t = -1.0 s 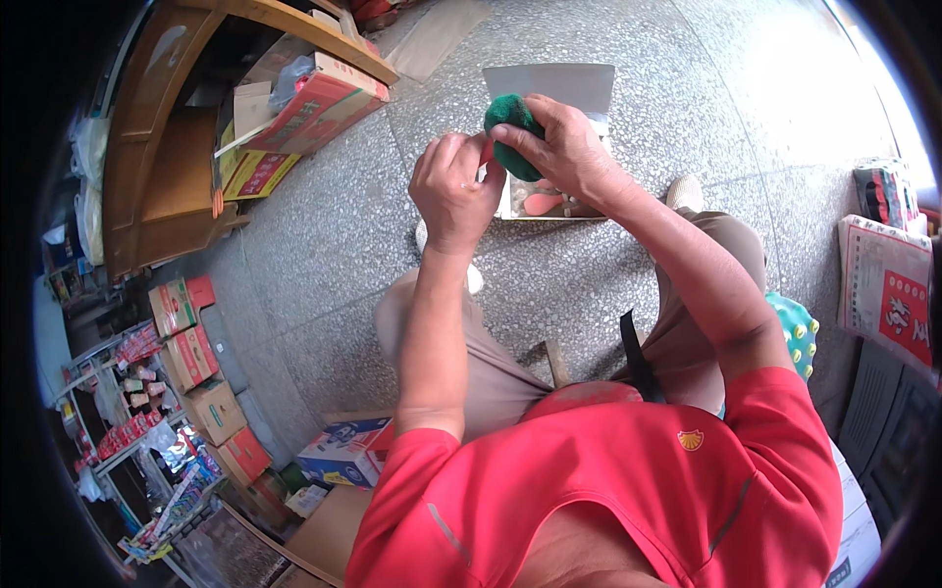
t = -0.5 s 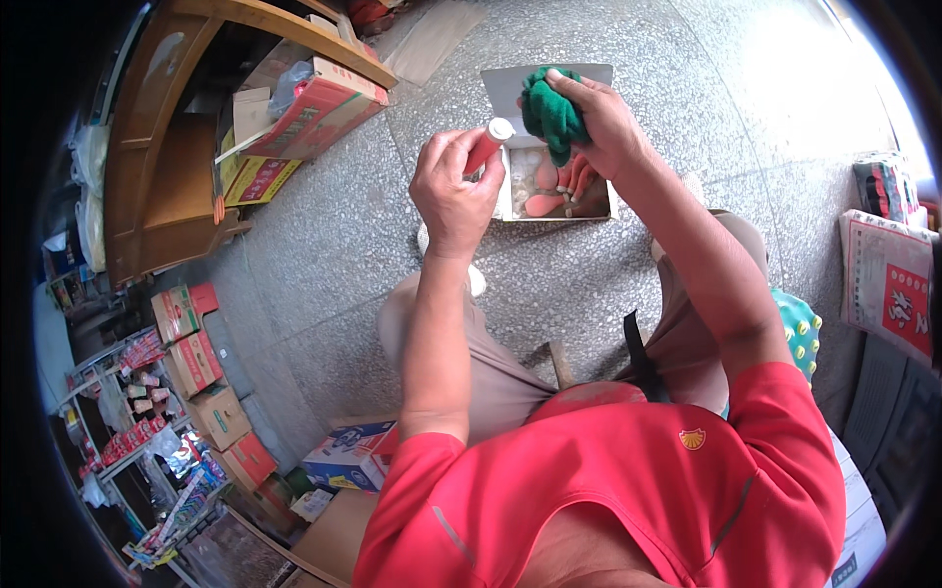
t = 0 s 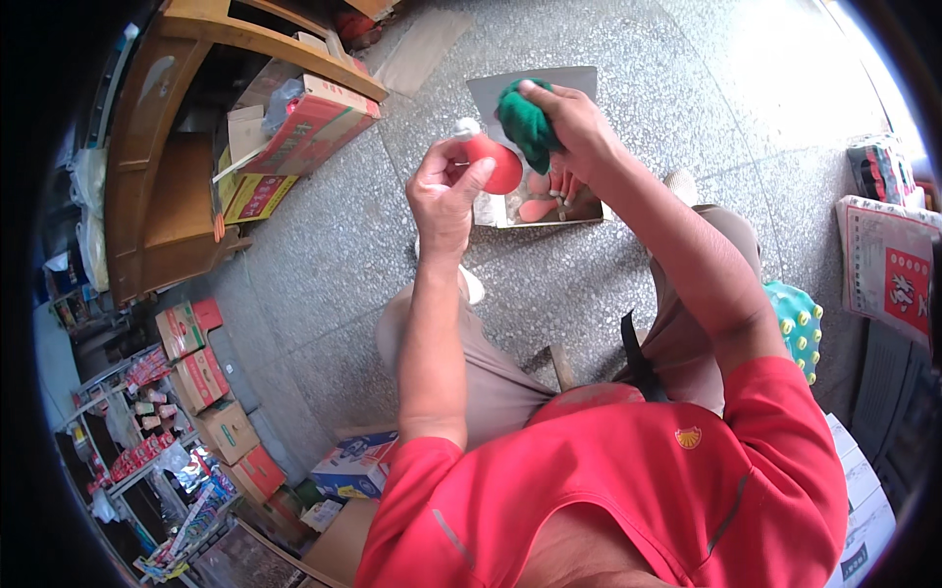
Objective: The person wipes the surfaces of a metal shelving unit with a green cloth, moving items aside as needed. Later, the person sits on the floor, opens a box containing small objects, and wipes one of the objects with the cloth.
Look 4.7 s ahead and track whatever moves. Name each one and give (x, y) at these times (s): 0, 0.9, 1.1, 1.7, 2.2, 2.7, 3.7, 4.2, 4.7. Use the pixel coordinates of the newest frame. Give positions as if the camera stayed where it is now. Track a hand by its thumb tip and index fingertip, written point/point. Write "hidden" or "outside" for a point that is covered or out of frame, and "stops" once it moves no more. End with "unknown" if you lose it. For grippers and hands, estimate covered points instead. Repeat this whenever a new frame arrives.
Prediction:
green cloth: (525, 123) (479, 134) (496, 133) (557, 78) (534, 138) (528, 121) (581, 159) (598, 123) (601, 124)
orange-red bottle with white cap: (493, 162) hidden hidden (454, 121) (511, 172) (474, 132) (536, 283) (549, 282) (547, 279)
left hand: (490, 159)/(479, 145) (458, 162)/(463, 143) (476, 160)/(478, 141) (428, 144)/(417, 120) (462, 154)/(462, 127) (439, 150)/(428, 131) (522, 283)/(521, 276) (536, 267)/(533, 269) (546, 204)/(548, 204)
right hand: (521, 84)/(511, 107) (484, 178)/(499, 162) (490, 171)/(505, 152) (544, 50)/(538, 61) (517, 129)/(525, 138) (505, 98)/(507, 111) (568, 46)/(554, 85) (591, 55)/(566, 83) (613, 100)/(603, 98)

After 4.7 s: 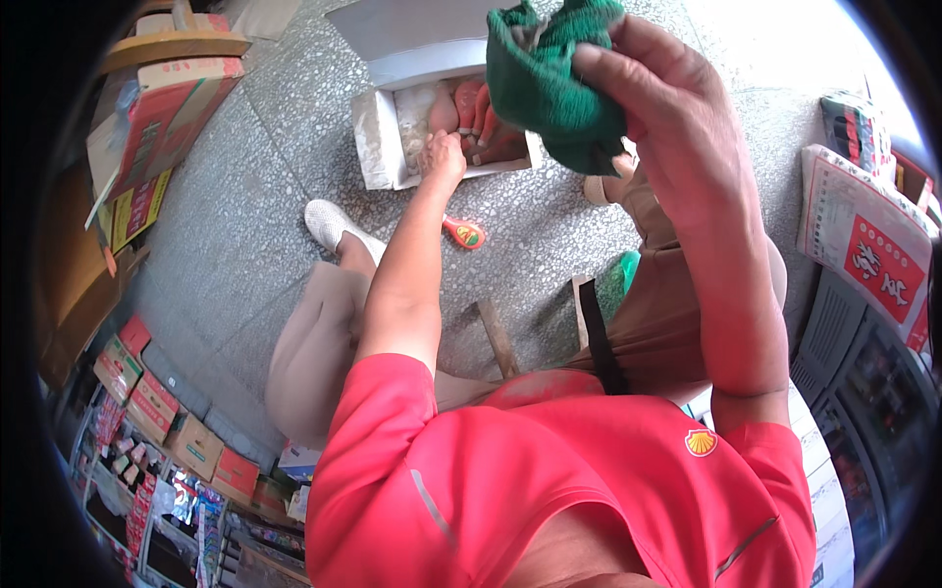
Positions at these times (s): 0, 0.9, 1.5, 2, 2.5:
green cloth: (552, 85) (604, 47) (328, 127) (329, 63) (365, 61)
orange-red bottle with dusty cap: (427, 161) (355, 161) (235, 159) (349, 202) (398, 192)
left hand: (453, 145)/(456, 144) (333, 138)/(329, 109) (259, 124)/(283, 93) (244, 131)/(274, 51) (357, 146)/(327, 43)
right hand: (585, 44)/(557, 32) outside (336, 165)/(323, 36) outside/(337, 64) (339, 35)/(342, 38)

